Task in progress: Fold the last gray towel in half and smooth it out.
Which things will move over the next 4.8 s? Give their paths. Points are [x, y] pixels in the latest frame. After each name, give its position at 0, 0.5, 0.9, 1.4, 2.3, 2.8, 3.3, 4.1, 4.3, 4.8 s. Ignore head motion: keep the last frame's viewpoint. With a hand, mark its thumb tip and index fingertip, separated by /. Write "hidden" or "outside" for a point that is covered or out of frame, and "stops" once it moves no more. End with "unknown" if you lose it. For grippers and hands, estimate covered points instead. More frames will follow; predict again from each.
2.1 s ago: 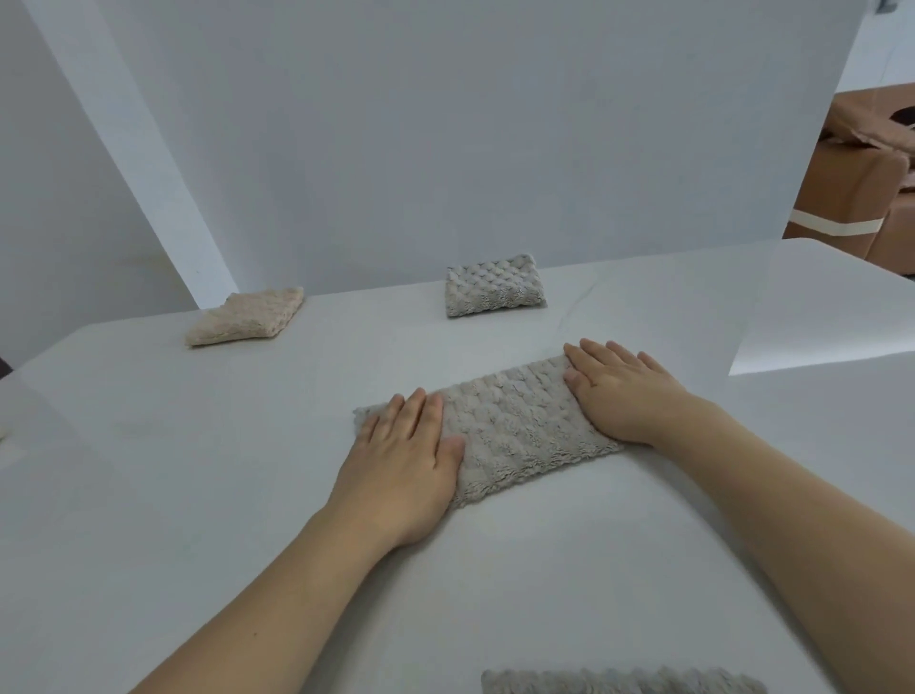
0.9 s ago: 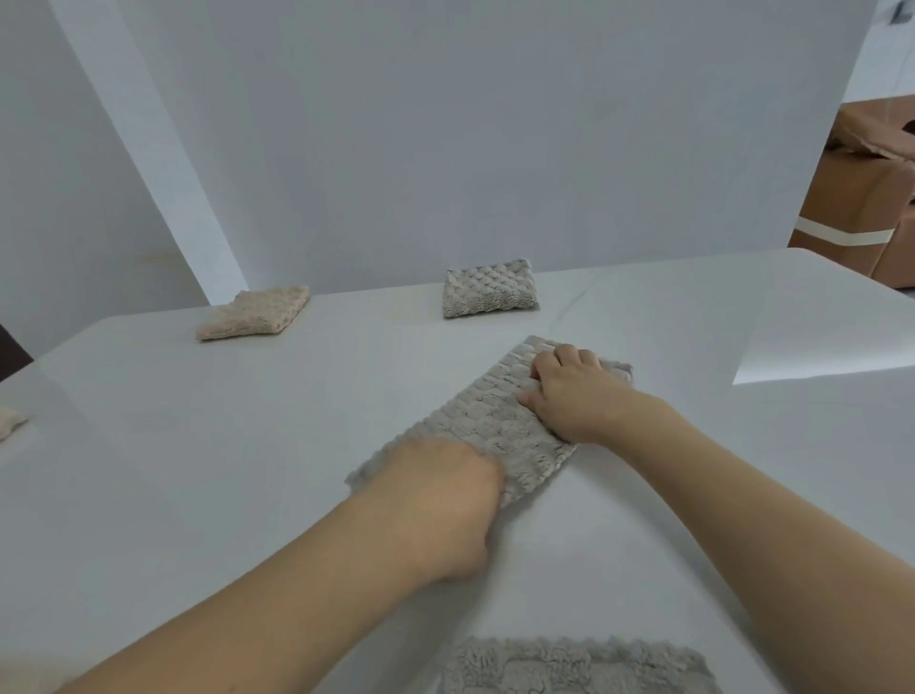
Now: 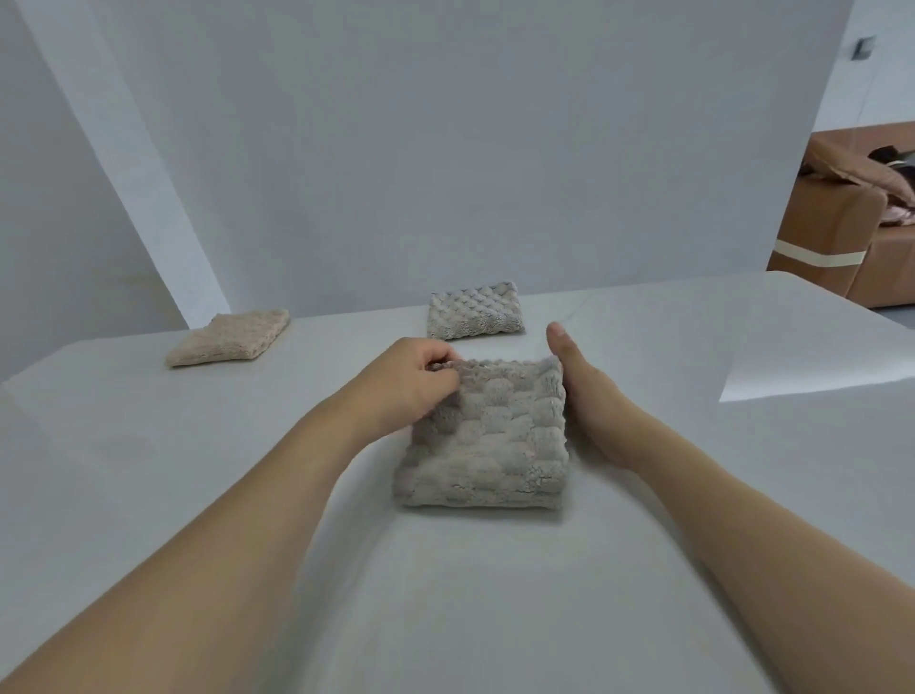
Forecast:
gray textured towel: [489, 436] [488, 458] [485, 439] [488, 458] [498, 427] [506, 420] [502, 421] [487, 411] stops
left hand: [453, 375]/[465, 385] [470, 410]/[467, 408] [462, 389]/[457, 383] [474, 393]/[472, 384] [455, 405]/[456, 381] [459, 407]/[456, 392] [445, 406]/[442, 379] [488, 461]/[492, 436] [500, 452]/[503, 448] [535, 501]/[507, 449]
right hand: [536, 332]/[505, 401] [509, 384]/[535, 401] [518, 390]/[536, 395] [499, 380]/[529, 405] [511, 364]/[549, 395] [528, 357]/[563, 388] [551, 363]/[551, 384] [538, 361]/[551, 373] stops

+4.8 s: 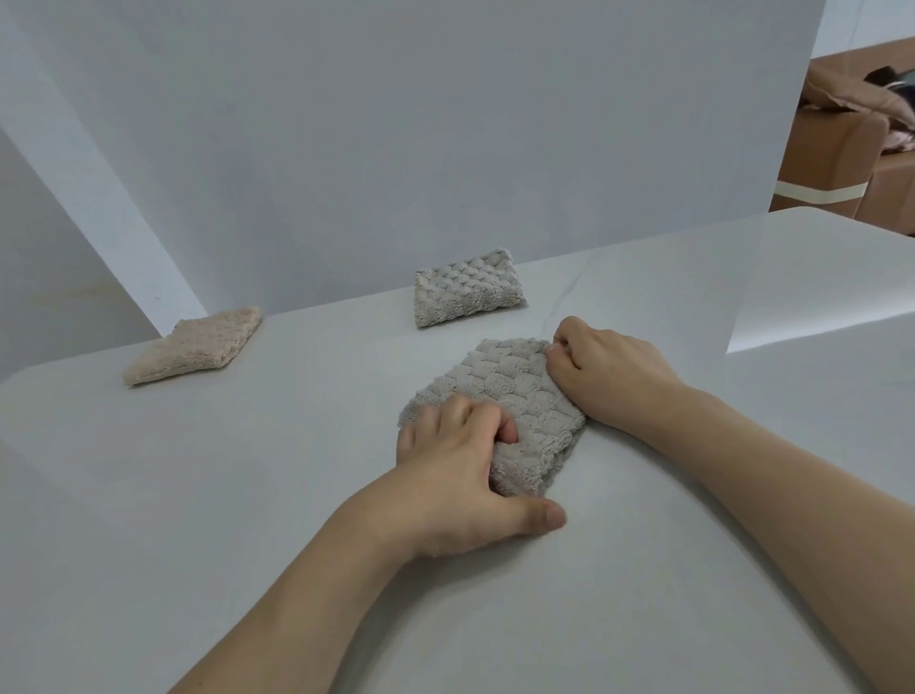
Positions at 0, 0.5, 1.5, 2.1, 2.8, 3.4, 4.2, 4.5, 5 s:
gray textured towel: [497, 409] [493, 421] [462, 391] [474, 380] [474, 394] [634, 388] [900, 373] [914, 372] [902, 376]
left hand: [565, 512]/[523, 448] [444, 348]/[454, 368] [371, 351]/[386, 382] [384, 338]/[401, 363] [398, 353]/[393, 375] [591, 299]/[579, 324] [900, 277]/[886, 301] outside/[906, 298] outside/[870, 325]
right hand: [553, 335]/[564, 348] [498, 323]/[504, 311] [497, 319]/[497, 348] [511, 309]/[499, 334] [516, 325]/[512, 339] [705, 286]/[710, 313] outside outside outside

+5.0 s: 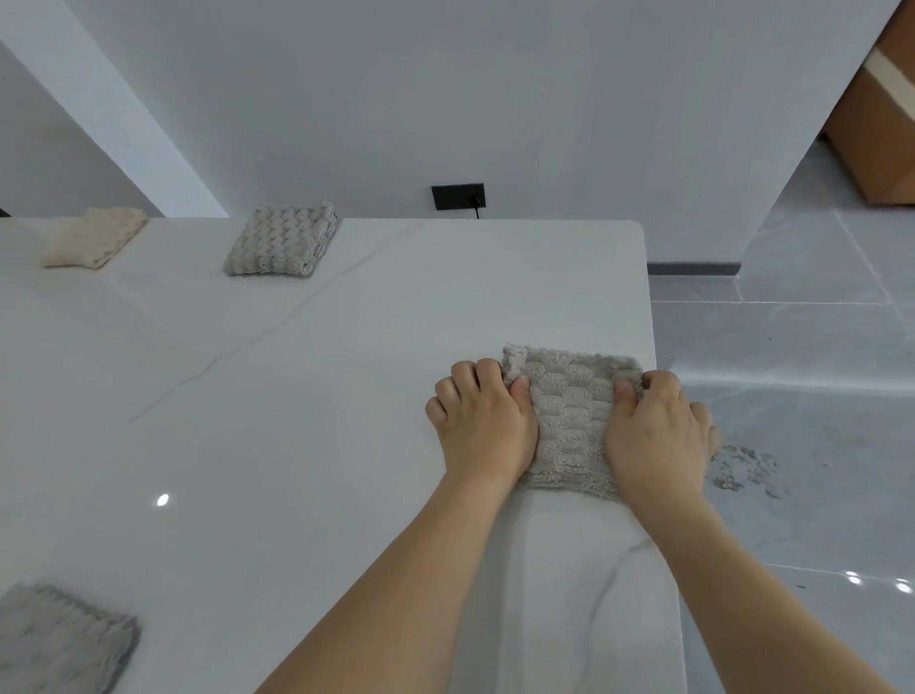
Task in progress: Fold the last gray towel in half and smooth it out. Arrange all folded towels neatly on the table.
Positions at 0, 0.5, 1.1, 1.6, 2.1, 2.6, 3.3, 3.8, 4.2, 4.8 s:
left hand: [519, 378]/[498, 388] [401, 399]/[398, 376] [170, 429]/[166, 394] outside outside outside outside outside outside outside
right hand: [633, 380]/[645, 388] [487, 384]/[497, 350] [249, 422]/[267, 378] [99, 441]/[119, 403] outside outside outside outside outside outside

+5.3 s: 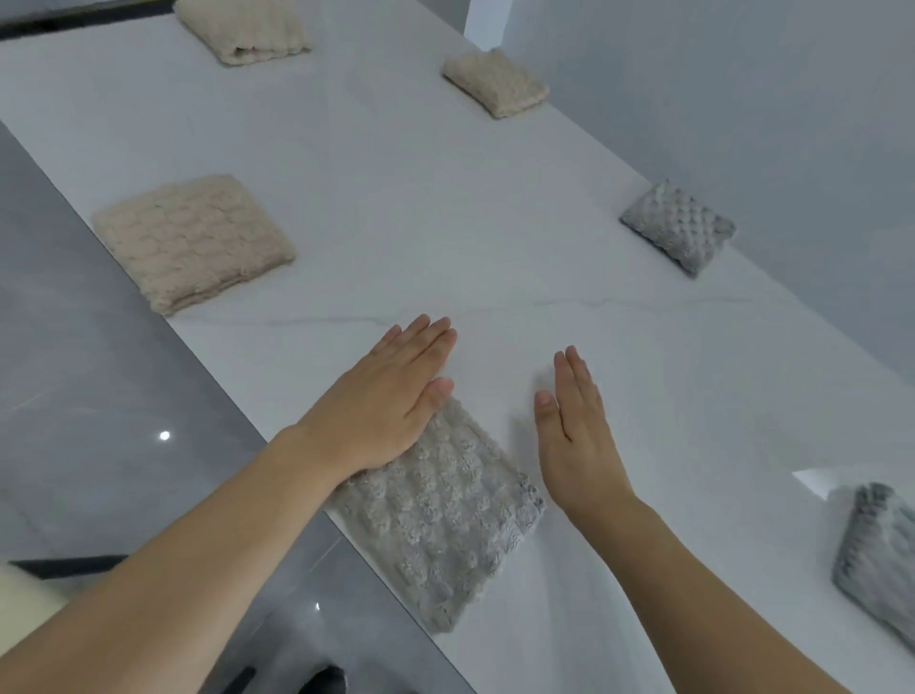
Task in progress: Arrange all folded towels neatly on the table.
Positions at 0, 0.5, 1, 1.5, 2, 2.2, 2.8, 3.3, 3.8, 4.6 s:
left hand: [447, 376]/[450, 325] [430, 424]/[460, 390] [431, 450]/[451, 399] [390, 484]/[340, 432] [402, 489]/[344, 448] [398, 504]/[346, 463] [628, 501]/[609, 436] [864, 558]/[833, 493] outside [882, 509]/[829, 460]
right hand: [545, 390]/[558, 349] [532, 501]/[570, 466] [503, 512]/[545, 472] [519, 443]/[506, 389] [473, 459]/[452, 411] [463, 470]/[446, 415] [711, 512]/[717, 460] outside outside outside

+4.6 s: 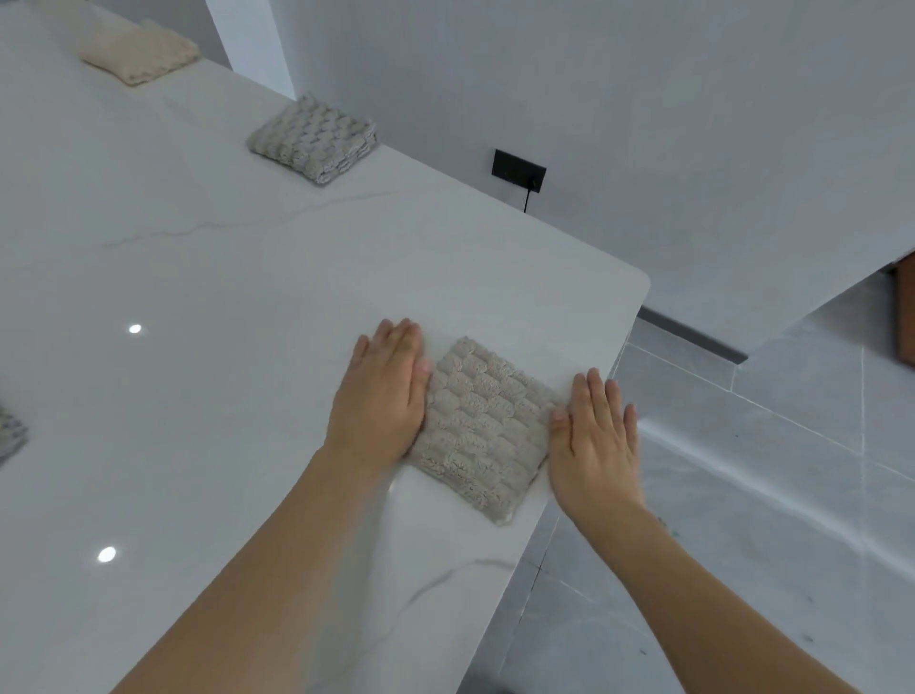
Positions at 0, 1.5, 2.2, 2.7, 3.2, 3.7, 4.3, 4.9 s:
left hand: [420, 356]/[410, 325] [564, 292]/[525, 244] [794, 35]/[731, 28] outside outside [432, 13]/[388, 25] [275, 95]/[243, 90] [288, 128]/[255, 138]
right hand: [560, 405]/[582, 370] [635, 299]/[621, 251] [843, 78]/[827, 39] outside outside [475, 24]/[448, 10] [326, 86]/[308, 74] [318, 110]/[296, 101]

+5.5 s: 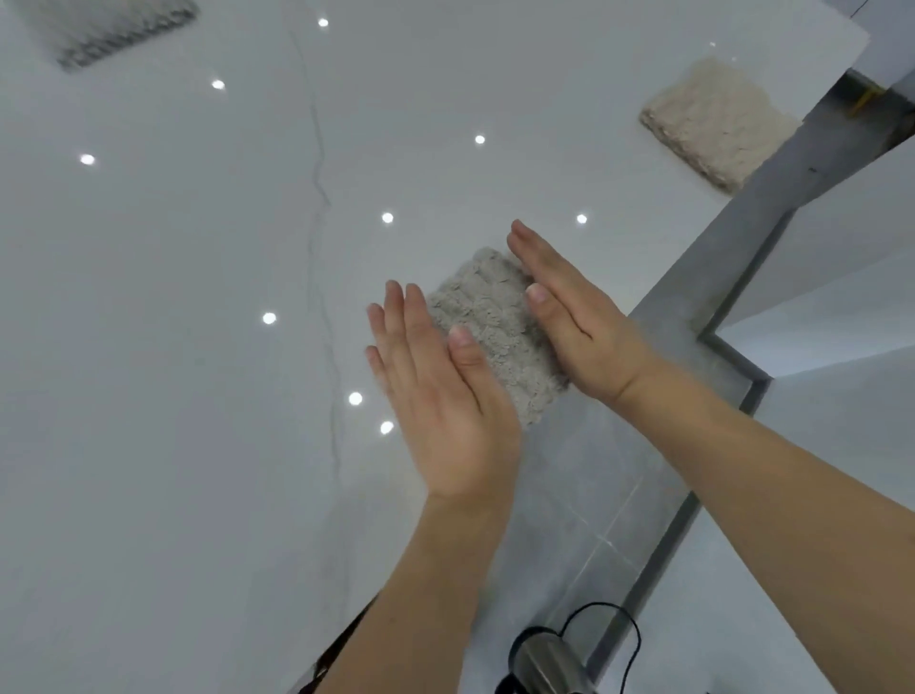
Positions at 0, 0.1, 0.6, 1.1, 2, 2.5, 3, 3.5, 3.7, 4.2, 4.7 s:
left hand: [447, 332]/[407, 289] [446, 324]/[405, 286] [450, 345]/[385, 300] [606, 225]/[600, 168] [706, 59]/[698, 34] [730, 77]/[724, 61] [693, 64]/[681, 54] [700, 65]/[648, 60] [706, 69]/[654, 63] [692, 102]/[639, 86] [795, 19]/outside
right hand: [531, 286]/[516, 238] [515, 292]/[500, 246] [537, 304]/[534, 252] [702, 279]/[746, 236] [781, 122]/[813, 109] [765, 102]/[789, 88] [777, 130]/[784, 104] [760, 68]/[736, 45] [754, 71]/[728, 47] [741, 92]/[717, 65] [828, 68]/[833, 34]

